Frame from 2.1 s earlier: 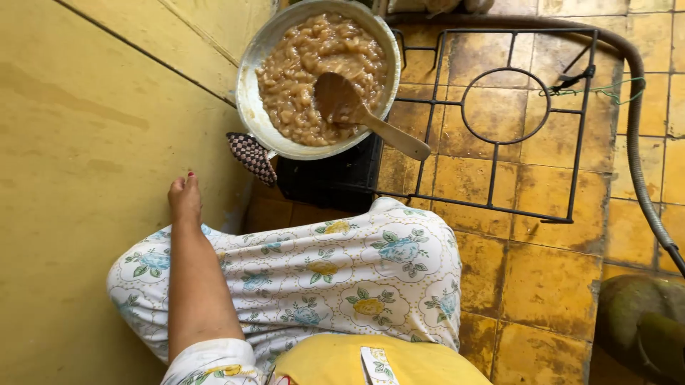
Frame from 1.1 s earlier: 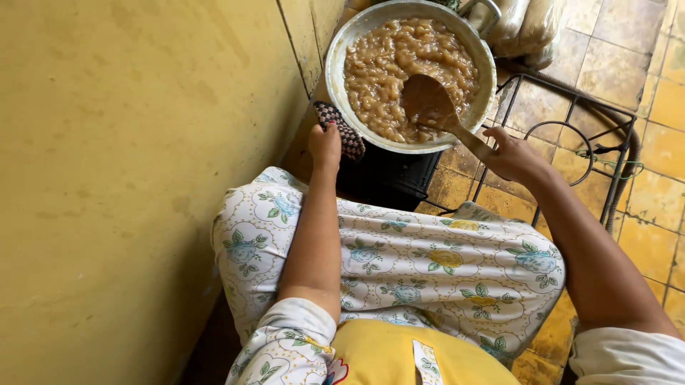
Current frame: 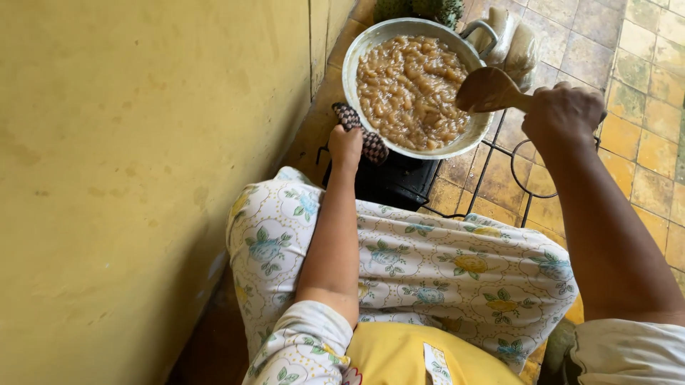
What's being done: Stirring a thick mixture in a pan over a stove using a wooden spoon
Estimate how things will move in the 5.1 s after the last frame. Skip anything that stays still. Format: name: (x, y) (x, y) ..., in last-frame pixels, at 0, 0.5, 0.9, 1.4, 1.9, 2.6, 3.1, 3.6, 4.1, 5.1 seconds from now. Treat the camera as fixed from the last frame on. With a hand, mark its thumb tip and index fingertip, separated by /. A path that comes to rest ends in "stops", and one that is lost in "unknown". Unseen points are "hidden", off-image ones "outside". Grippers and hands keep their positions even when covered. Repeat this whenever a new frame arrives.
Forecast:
wooden spoon: (518, 99) (474, 119) (450, 113) (491, 137) (444, 113) (464, 144) (437, 122) (453, 117) (509, 124) (500, 126)
left hand: (354, 132)/(354, 135) (348, 138)/(342, 137) (349, 141)/(342, 139) (353, 141)/(343, 137) (352, 144)/(343, 140) (355, 143)/(350, 142) (355, 142)/(343, 138) stops
right hand: (537, 110)/(552, 120) (480, 118)/(484, 119) (480, 120)/(481, 110) (505, 143)/(510, 146) (467, 116)/(470, 108) (475, 152)/(483, 148) (442, 120)/(442, 132) (471, 128)/(474, 129) (530, 124)/(534, 134) (521, 133)/(520, 131)

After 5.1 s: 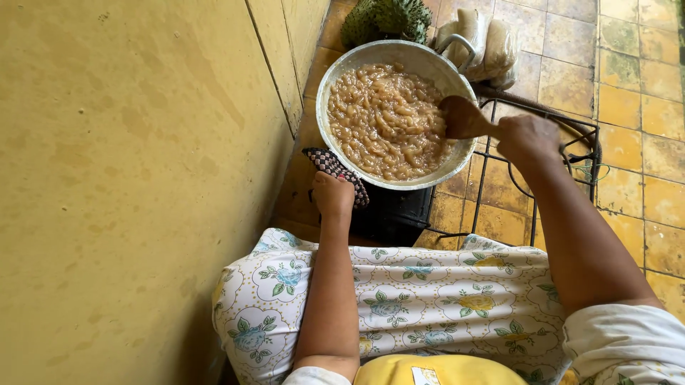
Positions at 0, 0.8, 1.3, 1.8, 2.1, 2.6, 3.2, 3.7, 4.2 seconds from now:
wooden spoon: (488, 128) (463, 116) (460, 160) (414, 134) (437, 128) (444, 137) (441, 169) (411, 127) (440, 120)
right hand: (508, 143)/(507, 140) (485, 119)/(483, 118) (467, 174)/(472, 164) (420, 144)/(425, 145) (446, 131)/(447, 129) (469, 149)/(469, 142) (460, 179)/(462, 172) (417, 134)/(419, 132) (450, 135)/(450, 137)

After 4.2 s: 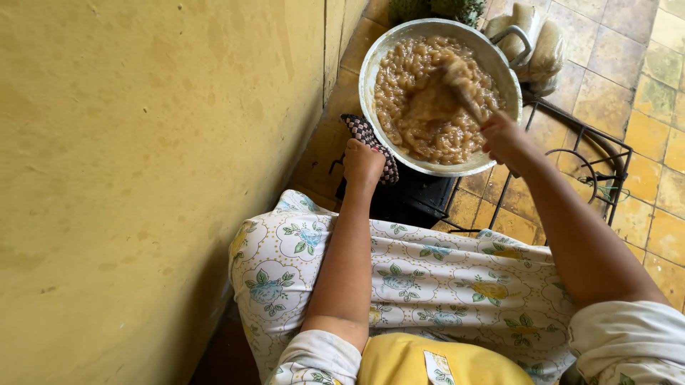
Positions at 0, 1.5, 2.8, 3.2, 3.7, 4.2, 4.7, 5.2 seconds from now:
wooden spoon: (476, 113) (533, 121) (458, 139) (472, 116) (483, 117) (527, 148) (448, 142) (478, 109)
right hand: (483, 131)/(482, 133) (547, 135)/(547, 129) (456, 148)/(467, 139) (481, 123)/(482, 129) (492, 137)/(490, 137) (590, 149)/(579, 151) (448, 155)/(457, 147) (488, 113)/(492, 111)

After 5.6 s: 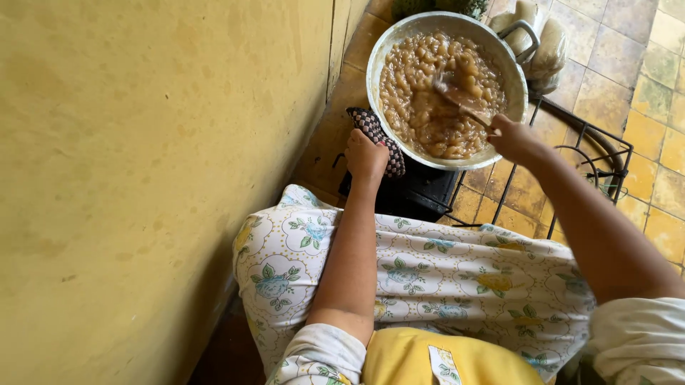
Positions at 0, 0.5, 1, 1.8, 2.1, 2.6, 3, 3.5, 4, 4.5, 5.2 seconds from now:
wooden spoon: (476, 114) (526, 153) (414, 118) (478, 152) (528, 136) (511, 85) (552, 93) (475, 41) (503, 90) (516, 112) (530, 123)
left hand: (377, 144)/(363, 138) (378, 144)/(361, 138) (379, 145)/(363, 140) (378, 142)/(363, 138) (377, 146)/(361, 142) (378, 151)/(362, 145) (378, 151)/(359, 145) (377, 151)/(359, 145) (375, 150)/(357, 145) (374, 148)/(352, 134) (424, 201)/(410, 192)
right hand: (491, 135)/(491, 134) (583, 154)/(573, 153) (419, 132)/(426, 123) (508, 155)/(501, 163) (550, 148)/(537, 143) (519, 106)/(518, 93) (564, 109)/(554, 91) (494, 48)/(488, 44) (521, 98)/(518, 95) (528, 126)/(523, 119) (539, 142)/(538, 136)

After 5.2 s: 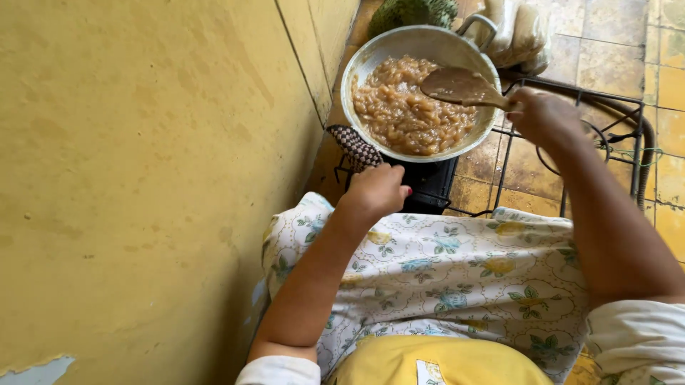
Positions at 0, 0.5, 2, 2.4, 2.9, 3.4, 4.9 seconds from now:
wooden spoon: (499, 101) (458, 144) (471, 91) (521, 88) (520, 86) (495, 77) (427, 63)
left hand: (409, 189)/(397, 184) (392, 216)/(391, 218) (395, 207)/(392, 206) (393, 204)/(389, 202) (388, 202)/(385, 201) (394, 199)/(384, 199) (381, 202)/(378, 201)
right hand: (511, 115)/(510, 111) (495, 139)/(486, 145) (491, 95)/(483, 95) (542, 93)/(551, 94) (531, 88)/(542, 90) (512, 85)/(512, 82) (450, 57)/(436, 59)

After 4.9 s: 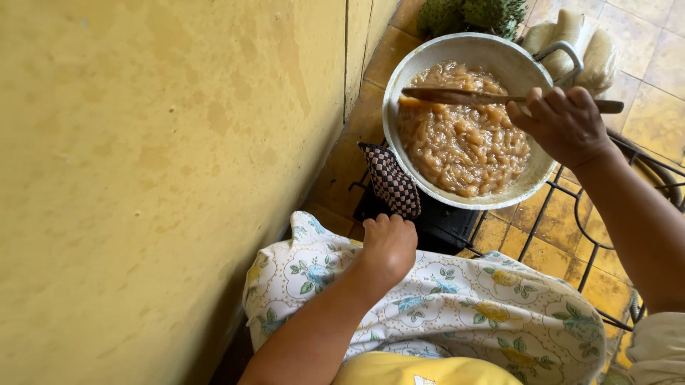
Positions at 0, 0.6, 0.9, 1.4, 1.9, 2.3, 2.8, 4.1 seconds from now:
wooden spoon: (499, 99) (576, 133) (615, 156) (561, 183) (530, 185) (560, 198) (512, 174) (517, 196)
left hand: (400, 242)/(396, 239) (403, 235)/(394, 228) (408, 239)/(400, 233) (408, 239)/(398, 233) (399, 238)/(395, 233) (401, 238)/(394, 230) (392, 233)/(385, 223) (397, 234)/(389, 229)
right hand: (529, 101)/(512, 99) (600, 142)/(590, 126) (634, 169)/(649, 176) (593, 186)/(591, 185) (577, 195)/(566, 193) (625, 207)/(608, 205) (553, 191)/(536, 191) (563, 211)/(542, 206)

